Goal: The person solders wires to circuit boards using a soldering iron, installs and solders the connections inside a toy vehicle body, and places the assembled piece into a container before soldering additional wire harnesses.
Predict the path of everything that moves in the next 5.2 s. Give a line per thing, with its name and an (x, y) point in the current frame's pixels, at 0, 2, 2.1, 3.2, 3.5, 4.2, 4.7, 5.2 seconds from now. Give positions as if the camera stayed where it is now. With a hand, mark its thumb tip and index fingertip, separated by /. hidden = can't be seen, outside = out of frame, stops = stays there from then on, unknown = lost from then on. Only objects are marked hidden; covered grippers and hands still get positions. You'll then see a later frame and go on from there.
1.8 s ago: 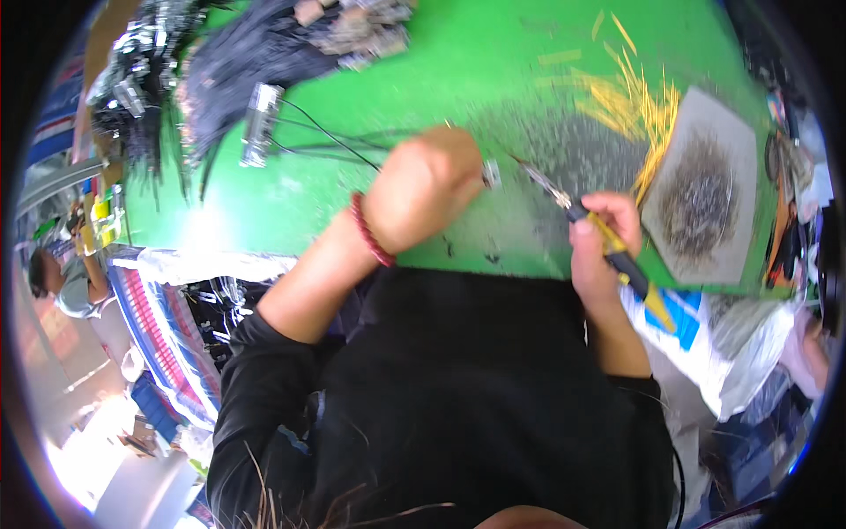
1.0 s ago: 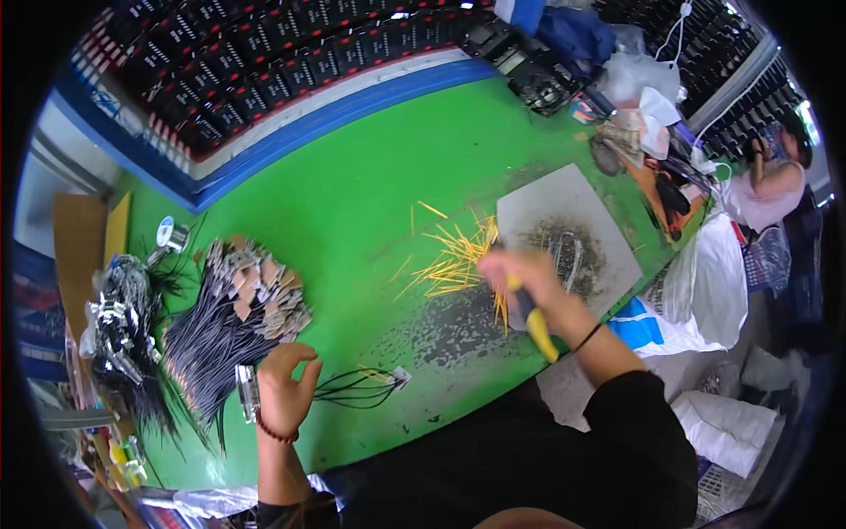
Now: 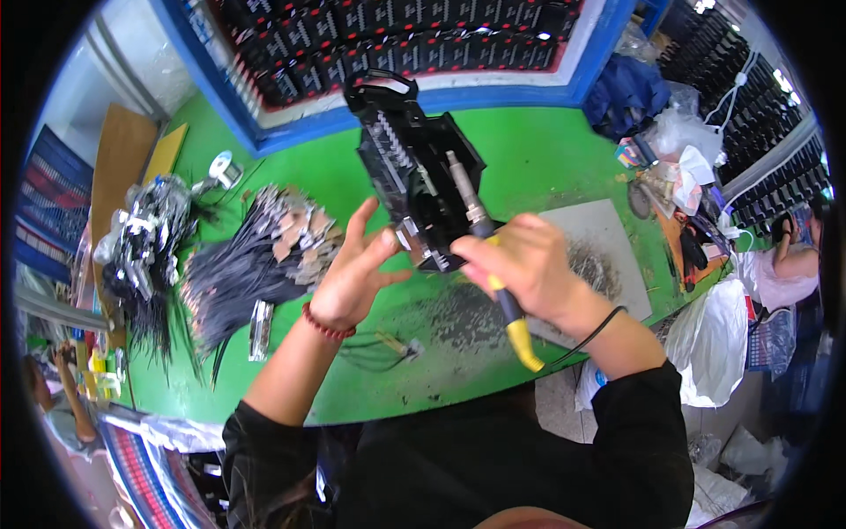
yellow and black soldering iron: (497, 275) (396, 269) (395, 272) (476, 334) (472, 350) stops
black toy vehicle body: (416, 172) (356, 285) (355, 285) (364, 289) stops
left hand: (385, 239)/(367, 209) (386, 355)/(377, 355) (389, 355)/(379, 356) (414, 350)/(410, 347) (413, 348)/(407, 346) unknown
right hand: (473, 263)/(466, 245) (378, 258)/(363, 251) (377, 258)/(361, 250) (434, 331)/(440, 305) (437, 343)/(440, 321) (426, 357)/(430, 325) (434, 355)/(438, 335) (436, 355)/(439, 331)

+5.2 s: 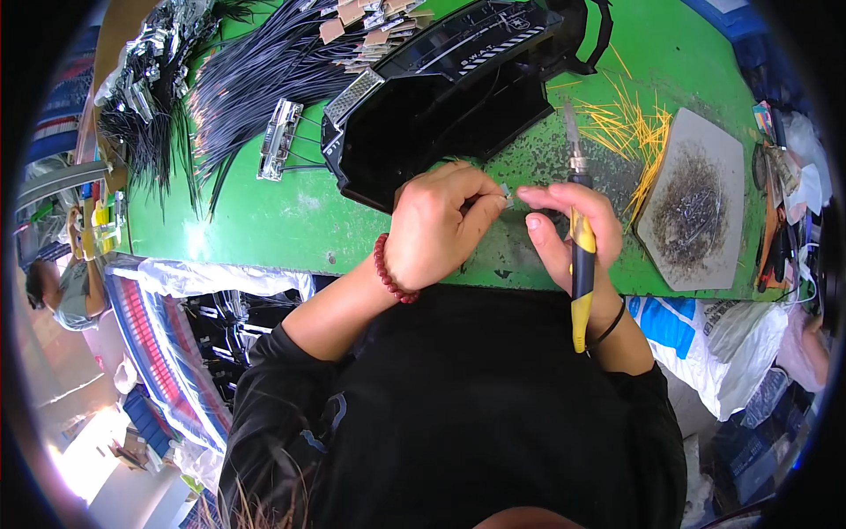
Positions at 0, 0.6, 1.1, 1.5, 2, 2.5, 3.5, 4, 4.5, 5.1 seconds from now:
yellow and black soldering iron: (582, 238) (568, 249) (566, 213) (596, 231) (714, 323) (704, 328) (609, 251) (603, 250) (608, 248) (613, 249)
small circuit board with wires: (505, 194) (507, 197) (505, 197) (503, 197) (490, 198) (488, 197) (506, 196) stops
left hand: (497, 200)/(492, 197) (494, 193)/(493, 191) (496, 200)/(490, 196) (493, 201)/(489, 196) (479, 196)/(480, 194) (473, 193)/(478, 192) (485, 189)/(481, 197) stops
right hand: (529, 219)/(550, 187) (523, 221)/(532, 202) (510, 196)/(526, 158) (558, 186)/(569, 165) (716, 292)/(715, 276) (699, 300)/(704, 293) (578, 238)/(587, 222) (564, 235)/(576, 220) (574, 234)/(582, 220) (580, 236)/(589, 222)

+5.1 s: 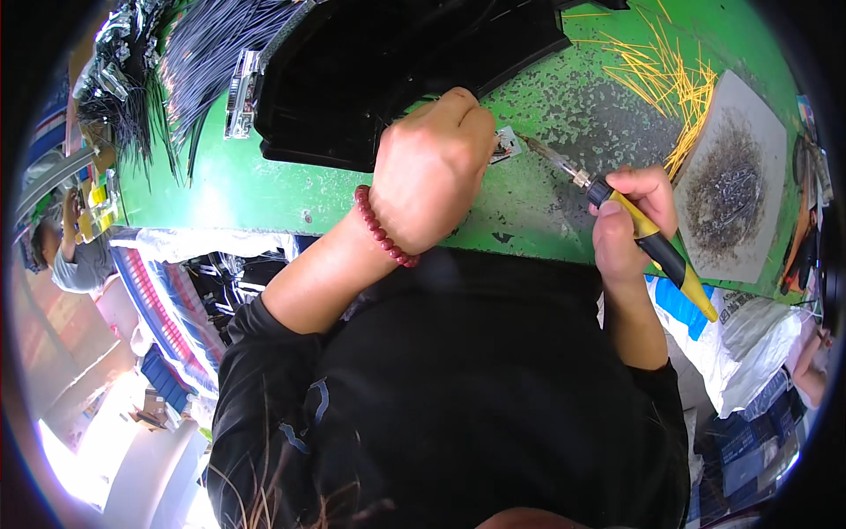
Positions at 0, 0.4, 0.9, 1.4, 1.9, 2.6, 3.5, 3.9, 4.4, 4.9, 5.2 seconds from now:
yellow and black soldering iron: (638, 225) (634, 221) (627, 220) (631, 223) (626, 220) (638, 230) (558, 182) (536, 170) (586, 191) (610, 219) (625, 225)
right hand: (600, 203)/(612, 187) (597, 197)/(609, 182) (587, 196)/(602, 178) (590, 199)/(604, 181) (585, 197)/(601, 181) (607, 213)/(628, 184) (530, 160)/(520, 141) (512, 155)/(502, 125) (542, 155)/(547, 131) (565, 186)/(580, 165) (582, 210)/(592, 157)

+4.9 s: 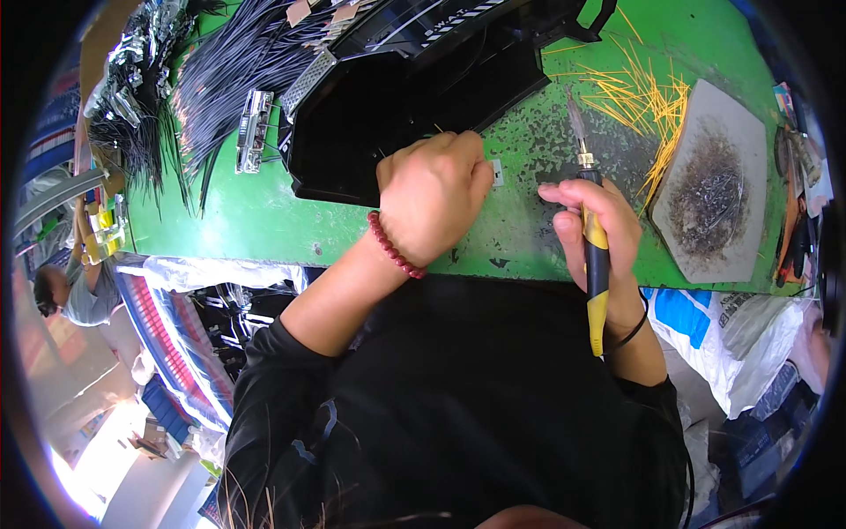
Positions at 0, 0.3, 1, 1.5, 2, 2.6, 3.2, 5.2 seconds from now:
yellow and black soldering iron: (594, 235) (608, 240) (606, 246) (597, 245) (619, 253) (609, 246) (714, 318) (624, 225)
right hand: (551, 210)/(562, 189) (566, 229)/(573, 181) (572, 228)/(578, 209) (560, 225)/(568, 206) (591, 236)/(602, 208) (579, 227)/(600, 184) (703, 291)/(715, 277) (582, 211)/(592, 196)

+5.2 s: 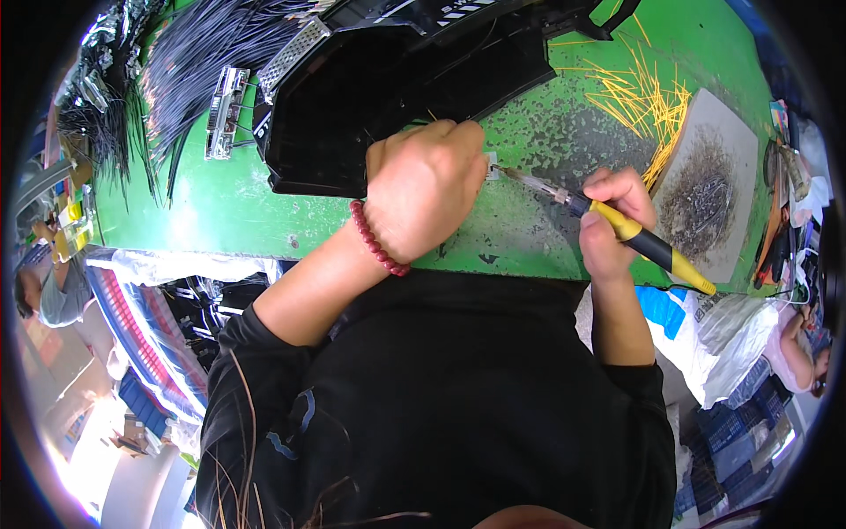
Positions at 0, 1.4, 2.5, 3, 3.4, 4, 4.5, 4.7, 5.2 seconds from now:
yellow and black soldering iron: (621, 227) (609, 231) (629, 244) (631, 242) (577, 236) (566, 230) (558, 226) (565, 229) (573, 224)
small circuit board with wires: (490, 167) (492, 166) (489, 168) (489, 165) (490, 169) (518, 165) stops
left hand: (475, 154)/(461, 160) (474, 158)/(466, 165) (470, 157)/(462, 164) (472, 160)/(463, 159) (470, 164)/(460, 160) (492, 163)/(489, 164) (448, 114)/(465, 90) (484, 143)/(520, 119) (485, 241)/(511, 226)
right hand: (580, 210)/(591, 196) (566, 212)/(580, 197) (594, 223)/(607, 205) (593, 218)/(610, 202) (530, 188)/(549, 155) (534, 184)/(541, 173) (533, 194)/(530, 179) (537, 191)/(531, 178) (541, 190)/(540, 172)

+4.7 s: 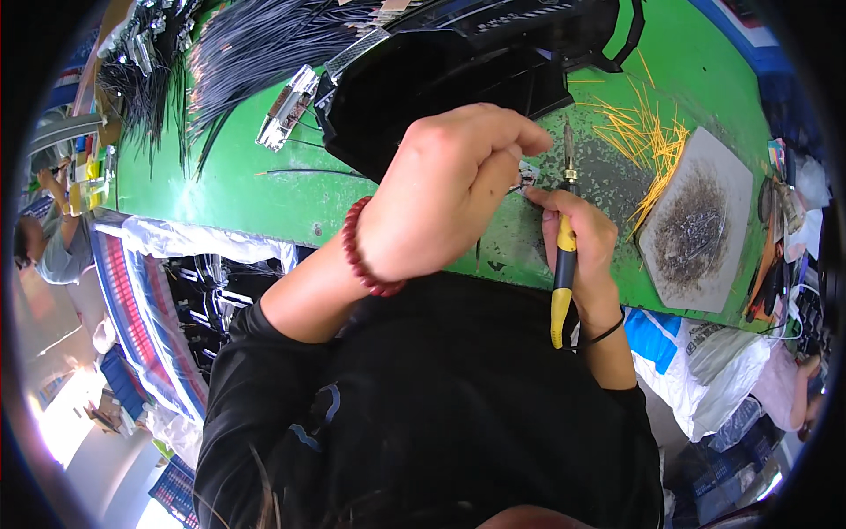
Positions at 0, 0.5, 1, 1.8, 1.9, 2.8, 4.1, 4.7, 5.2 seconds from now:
yellow and black soldering iron: (566, 243) (573, 239) (593, 245) (606, 235) (606, 233) (601, 252) (616, 274) (617, 275) (608, 269)
left hand: (503, 153)/(534, 136) (496, 242)/(520, 229) (504, 219)/(516, 206) (531, 217)/(523, 216) (532, 218)/(527, 215) (525, 216)/(514, 213) (511, 189)/(511, 187) stops
right hand: (544, 209)/(539, 194) (547, 208)/(547, 190) (538, 217)/(568, 193) (551, 231)/(590, 178) (553, 234)/(590, 178) (538, 232)/(573, 198) (586, 251)/(599, 239) (582, 253)/(597, 241) (574, 247)/(588, 237)

